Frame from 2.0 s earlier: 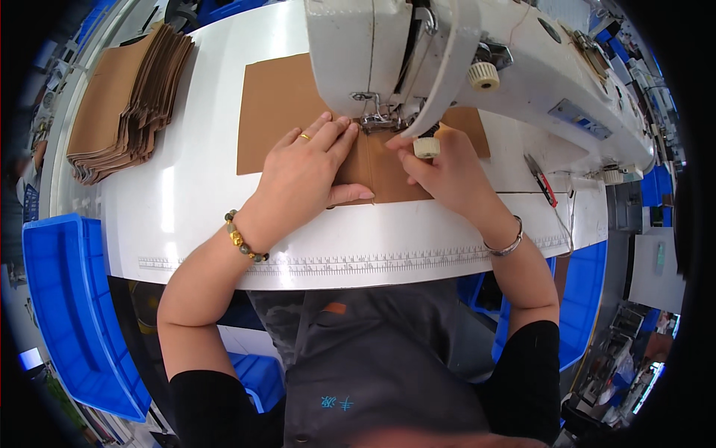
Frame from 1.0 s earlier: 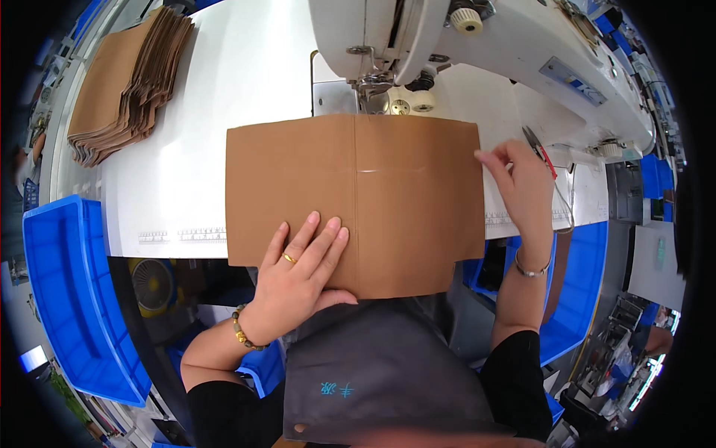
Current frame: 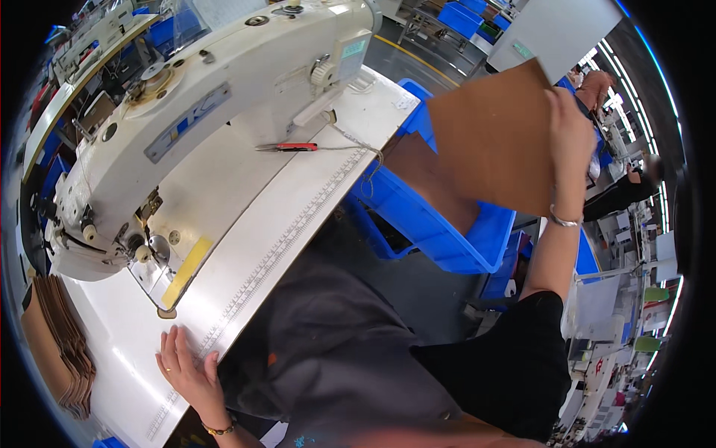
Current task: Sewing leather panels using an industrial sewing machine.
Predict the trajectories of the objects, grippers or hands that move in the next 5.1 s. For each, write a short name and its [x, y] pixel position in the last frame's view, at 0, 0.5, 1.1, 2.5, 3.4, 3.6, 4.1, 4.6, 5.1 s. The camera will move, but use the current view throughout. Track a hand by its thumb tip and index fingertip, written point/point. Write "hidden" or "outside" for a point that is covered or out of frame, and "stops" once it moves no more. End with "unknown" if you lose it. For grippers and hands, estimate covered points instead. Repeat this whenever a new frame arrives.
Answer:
brown leather panel: [492, 140] [452, 153] [406, 174] [406, 174] [406, 174] [406, 174] hidden hidden hidden
brown leather panel: [43, 345] [43, 345] [43, 345] [38, 353] [115, 359] [122, 337] [160, 268] stops
left hand: [215, 349]/[176, 330] [211, 349]/[177, 330] [210, 356]/[181, 337] [55, 348]/[52, 348] [196, 357]/[184, 336] [192, 366]/[170, 337] [190, 316]/[182, 286] [191, 309]/[178, 279] [200, 297]/[180, 279]
right hand: [547, 92]/[551, 93] [507, 126]/[508, 128] [457, 147]/[462, 141] [233, 274]/[238, 270] [197, 301]/[177, 301] [207, 261]/[186, 261] [248, 179]/[225, 181] [225, 190]/[207, 190] [187, 240]/[184, 234]

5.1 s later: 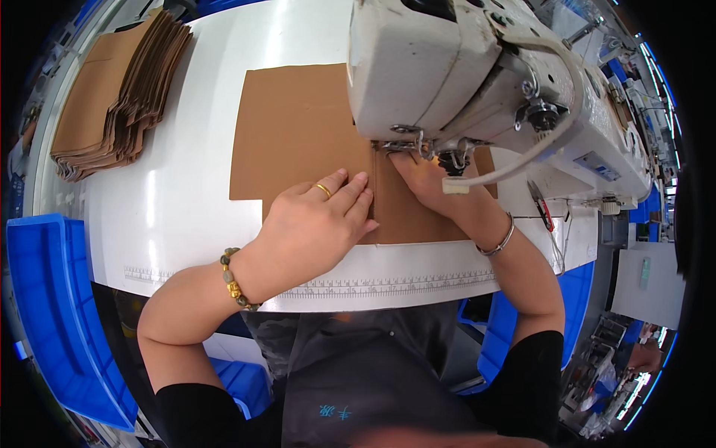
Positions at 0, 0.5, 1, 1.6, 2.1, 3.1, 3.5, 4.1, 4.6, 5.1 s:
left hand: [363, 225]/[364, 191] [359, 220]/[362, 189] [355, 192]/[363, 169] [341, 191]/[370, 167] [355, 206]/[365, 171] [379, 238]/[373, 173] [386, 237]/[376, 171] [390, 235]/[377, 170] [389, 234]/[376, 169] [382, 233]/[373, 169]
right hand: [400, 162]/[403, 155] [398, 164]/[409, 166] [384, 169]/[400, 174] [402, 202]/[392, 187] [404, 193]/[394, 166] [655, 175]/[651, 170] [655, 184]/[653, 179] [654, 188]/[647, 183] [652, 191]/[647, 182] [642, 190]/[642, 179]

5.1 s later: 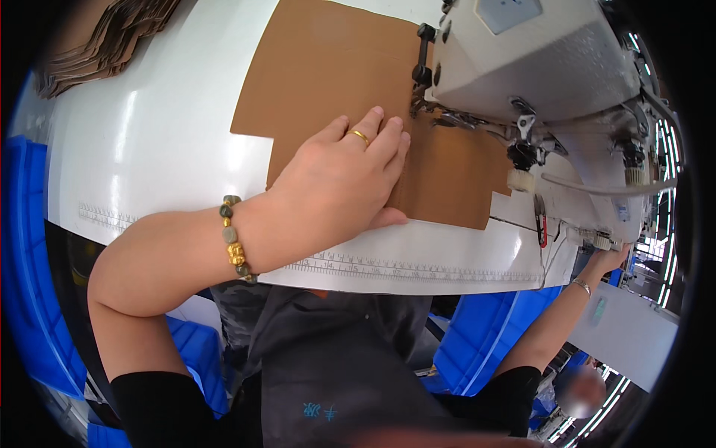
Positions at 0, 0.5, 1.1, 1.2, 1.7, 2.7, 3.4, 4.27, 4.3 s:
left hand: [389, 209]/[399, 137] [376, 211]/[392, 132] [370, 211]/[384, 132] [371, 211]/[382, 133] [370, 212]/[389, 132] [377, 200]/[392, 132] [373, 197]/[391, 128] stops
right hand: [625, 237]/[627, 228] [624, 257]/[625, 252] [439, 140]/[445, 143] [434, 151]/[443, 158] [426, 161]/[443, 160] [411, 175]/[434, 126] [410, 173]/[441, 129] [415, 168]/[441, 129] [416, 169]/[441, 129]

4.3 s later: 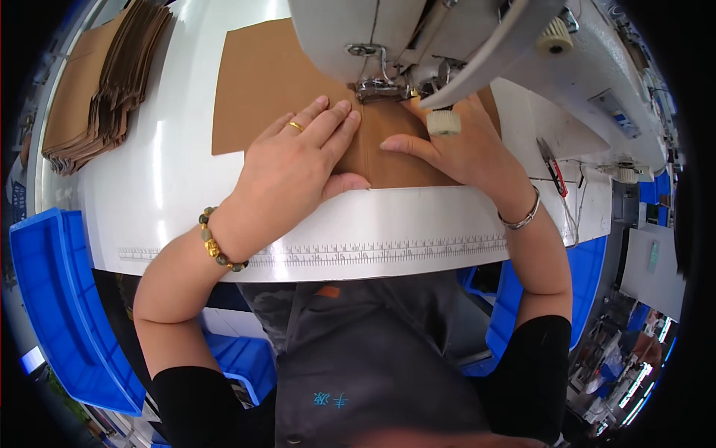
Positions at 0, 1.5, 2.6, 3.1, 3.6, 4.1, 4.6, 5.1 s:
brown leather panel: [362, 112] [362, 112] [335, 132] [342, 215] [358, 248] [644, 371] [599, 303] [572, 287]
left hand: [356, 182]/[351, 114] [356, 180]/[356, 110] [294, 222]/[316, 187] [292, 310]/[305, 294] [302, 327]/[320, 323] [304, 314]/[294, 269] [280, 235]/[272, 200] [282, 233]/[276, 198]
right hand: [386, 149]/[407, 102] [387, 146]/[399, 93] [407, 133]/[417, 103] [414, 135]/[443, 117] [479, 266]/[472, 272] [637, 369]/[634, 360] [613, 305]/[607, 306] [534, 311]/[531, 318]

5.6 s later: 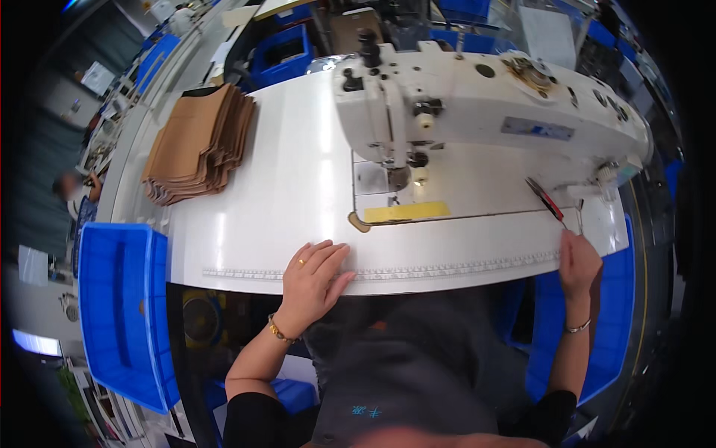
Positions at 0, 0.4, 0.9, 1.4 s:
brown leather panel: [188, 137] [188, 137] [184, 132] [133, 109]
left hand: [344, 271]/[342, 246] [213, 156]/[208, 154] [202, 137]/[199, 140] [135, 128]/[137, 124]
right hand: [564, 239]/[566, 235] [392, 232]/[409, 230] stops

